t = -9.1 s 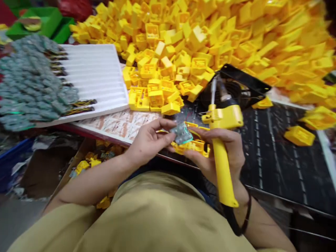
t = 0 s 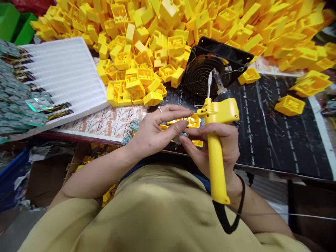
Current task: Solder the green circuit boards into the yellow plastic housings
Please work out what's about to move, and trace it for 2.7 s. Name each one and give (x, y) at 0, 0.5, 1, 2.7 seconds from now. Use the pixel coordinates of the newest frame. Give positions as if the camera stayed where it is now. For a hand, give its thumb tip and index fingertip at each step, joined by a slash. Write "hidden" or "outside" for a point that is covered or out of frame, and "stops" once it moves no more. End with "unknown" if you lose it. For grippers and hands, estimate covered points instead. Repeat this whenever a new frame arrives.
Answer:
yellow soldering gun: (215, 132) (227, 147) (237, 161) (244, 155)
left hand: (193, 123)/(196, 120) (169, 127)/(170, 130) (169, 133)/(166, 136) (168, 127)/(169, 131)

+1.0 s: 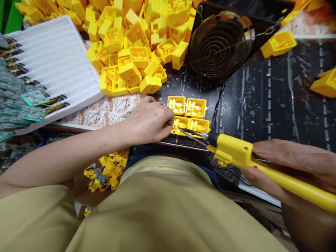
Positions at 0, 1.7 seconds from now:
yellow soldering gun: (247, 158) (256, 152)
left hand: (167, 125)/(165, 128) (167, 118)/(168, 122)
right hand: (236, 162)/(246, 152) (245, 156)/(257, 136)

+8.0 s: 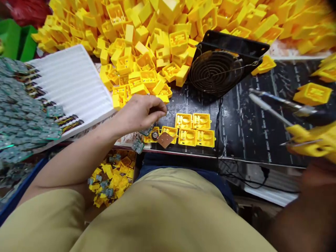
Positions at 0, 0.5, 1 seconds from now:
yellow soldering gun: hidden (271, 131) (236, 133)
left hand: (162, 114)/(164, 116) (174, 116)/(173, 117) (175, 116)/(171, 118)

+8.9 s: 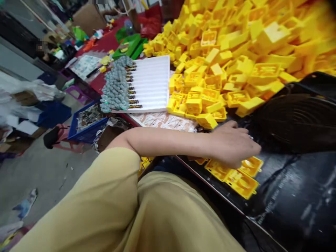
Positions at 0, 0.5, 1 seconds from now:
left hand: (239, 158)/(238, 159) (128, 107)/(130, 105) (230, 156)/(236, 149)

